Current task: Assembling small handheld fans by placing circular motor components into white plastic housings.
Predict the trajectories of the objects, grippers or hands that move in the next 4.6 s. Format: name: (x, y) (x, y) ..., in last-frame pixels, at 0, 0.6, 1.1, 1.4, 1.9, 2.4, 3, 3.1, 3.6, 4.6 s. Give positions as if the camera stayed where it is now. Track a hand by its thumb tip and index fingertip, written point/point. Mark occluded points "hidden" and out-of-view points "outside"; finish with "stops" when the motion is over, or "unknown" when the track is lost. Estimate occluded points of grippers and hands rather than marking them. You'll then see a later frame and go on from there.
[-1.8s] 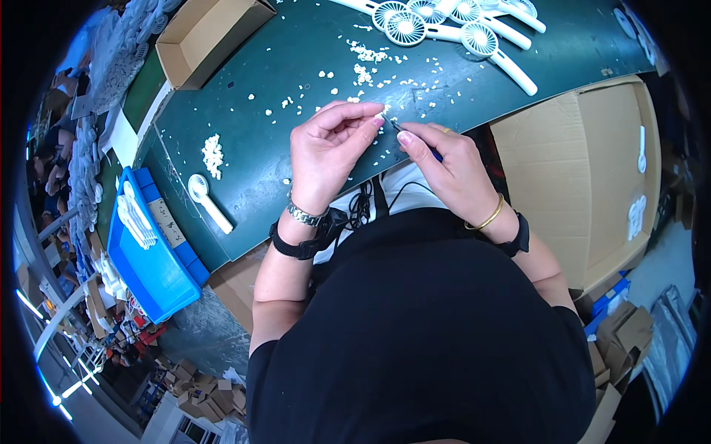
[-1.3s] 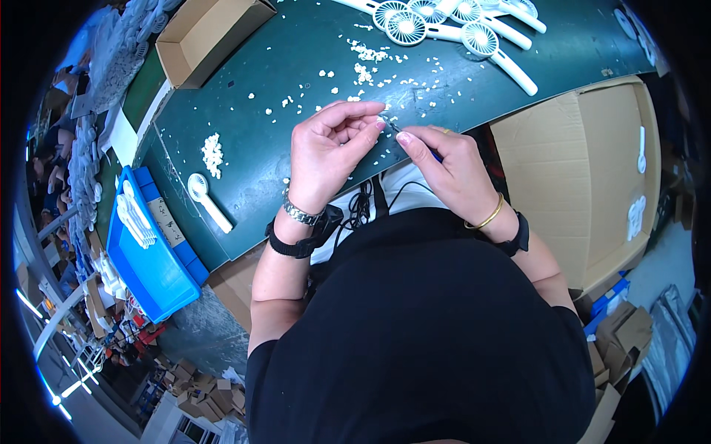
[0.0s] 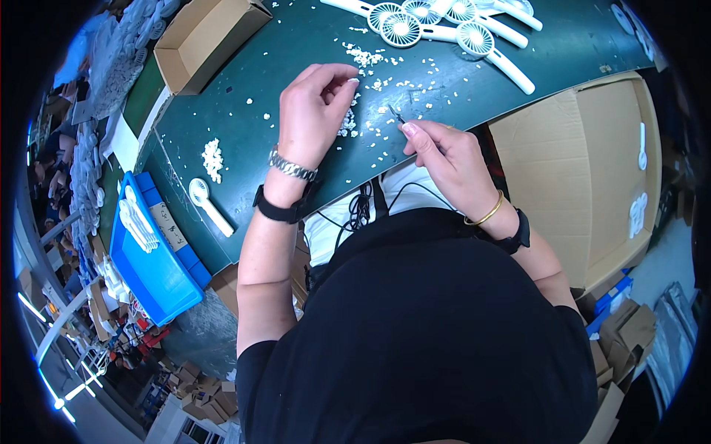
tiny white plastic part: (358, 75) (383, 111) (381, 116) (370, 113) (378, 117) (378, 117) hidden hidden hidden hidden
tiny white plastic part: hidden hidden hidden hidden hidden hidden hidden hidden (377, 88) (385, 111)
left hand: (353, 86)/(351, 75) (377, 117)/(379, 104) (379, 122)/(381, 110) (372, 115)/(374, 103) (374, 120)/(374, 108) (374, 120)/(375, 108) (357, 104)/(355, 93) (368, 96)/(364, 86) (376, 96)/(373, 87) (382, 117)/(382, 107)

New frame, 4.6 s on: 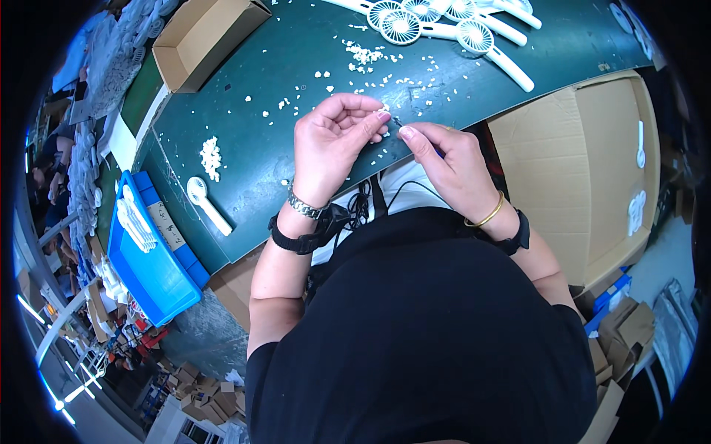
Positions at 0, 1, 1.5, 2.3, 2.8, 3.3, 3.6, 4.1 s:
tiny white plastic part: (386, 109) (382, 113) (358, 107) hidden hidden hidden hidden hidden
tiny white plastic part: hidden hidden hidden (351, 69) (367, 107) (373, 111) (375, 113) (380, 113)
left hand: (382, 114)/(382, 104) (379, 121)/(380, 101) (356, 114)/(354, 103) (347, 75)/(345, 63) (362, 112)/(363, 97) (366, 115)/(371, 101) (366, 116)/(374, 105) (370, 116)/(375, 106)

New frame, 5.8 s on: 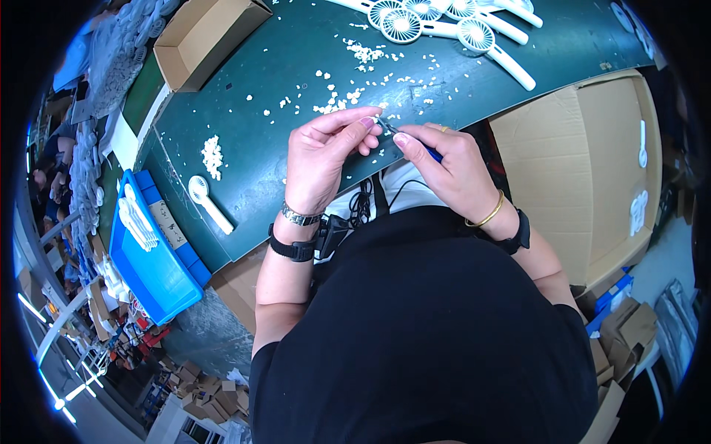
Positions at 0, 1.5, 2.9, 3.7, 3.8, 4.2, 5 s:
blue-handled flush cutters: (398, 133) (409, 119) (398, 131) (399, 131) (399, 131) (399, 130) (411, 118)
tiny white plastic part: hidden (362, 67) (377, 115) (377, 117) (377, 117) (375, 117) hidden
left hand: (364, 121)/(374, 108) (353, 69)/(355, 59) (375, 119)/(377, 104) (374, 123)/(374, 105) (374, 124)/(374, 106) (374, 123)/(375, 107) (362, 75)/(365, 67)
right hand: (400, 142)/(400, 133) (413, 124)/(407, 125) (403, 137)/(400, 133) (402, 138)/(400, 128) (402, 139)/(399, 129) (404, 136)/(399, 131) (416, 125)/(409, 124)

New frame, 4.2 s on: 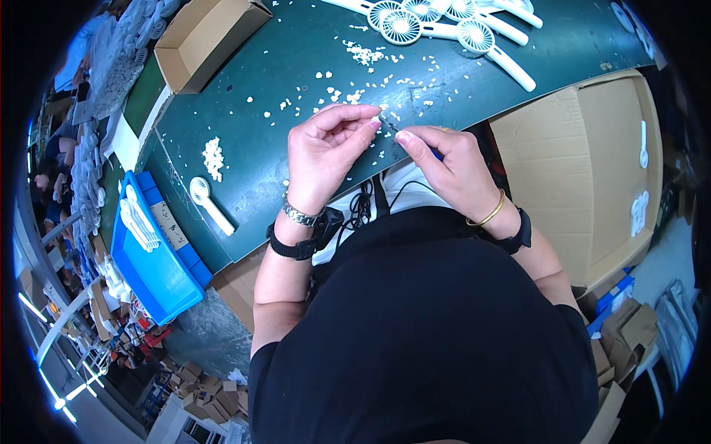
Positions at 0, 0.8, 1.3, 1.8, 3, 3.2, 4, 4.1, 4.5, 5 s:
blue-handled flush cutters: (399, 132) (411, 120) (409, 122) (404, 125) (399, 134) (402, 131) (399, 135) (399, 135) (404, 125) (405, 124)
tiny white plastic part: hidden hidden (366, 75) (372, 100) (380, 118) (371, 116) (377, 124) (376, 124) (349, 102) hidden
left hand: (374, 125)/(375, 109) (362, 77)/(366, 69) (358, 78)/(361, 69) (367, 104)/(369, 92) (372, 121)/(374, 107) (366, 118)/(364, 98) (372, 127)/(369, 94) (372, 126)/(370, 96) (338, 107)/(339, 88) (347, 68)/(356, 53)
right hand: (404, 139)/(399, 133) (416, 127)/(409, 126) (413, 129)/(408, 127) (410, 132)/(397, 130) (404, 141)/(400, 138) (405, 138)/(403, 130) (401, 145)/(401, 136) (401, 143)/(399, 136) (411, 131)/(405, 129) (411, 131)/(407, 127)

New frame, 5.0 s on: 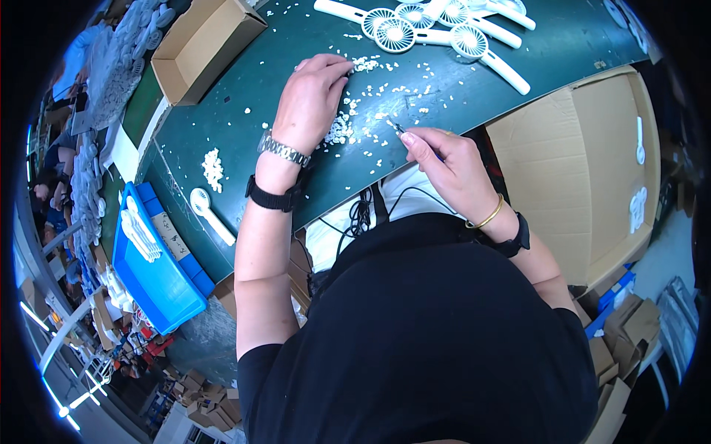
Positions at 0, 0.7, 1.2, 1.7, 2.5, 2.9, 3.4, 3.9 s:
tiny white plastic part: hidden (352, 82) (335, 72) (373, 112) (378, 125) (373, 127) stops
left hand: (343, 77)/(352, 62) (347, 90)/(344, 80) (332, 76)/(327, 70) (364, 115)/(370, 105) (372, 130)/(373, 118) stops

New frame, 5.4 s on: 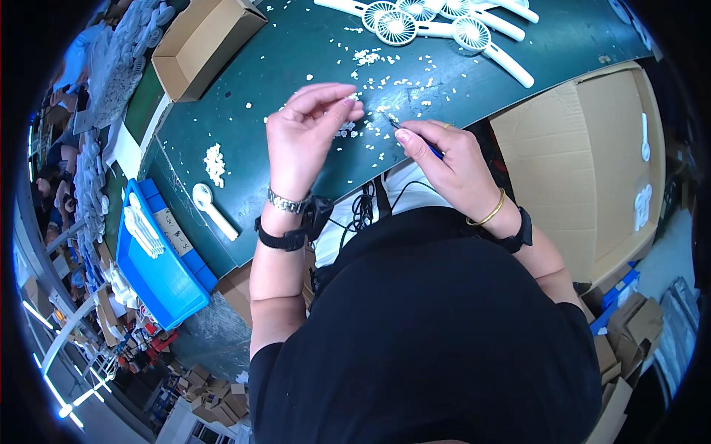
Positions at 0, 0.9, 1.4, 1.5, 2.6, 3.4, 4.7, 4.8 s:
tiny white plastic part: (353, 97) (372, 124) (367, 121) (367, 122) (371, 127) (371, 126) hidden hidden
left hand: (346, 99)/(350, 88) (369, 128)/(369, 109) (361, 125)/(364, 108) (360, 125)/(363, 111) (369, 130)/(364, 113) (369, 130)/(366, 114) (354, 76)/(351, 67) (353, 75)/(350, 68)
right hand: (403, 137)/(402, 129) (396, 148)/(399, 136) (403, 139)/(401, 131) (403, 139)/(401, 131) (399, 147)/(393, 141) (398, 143)/(392, 142) (411, 131)/(402, 133) (412, 132)/(403, 134)

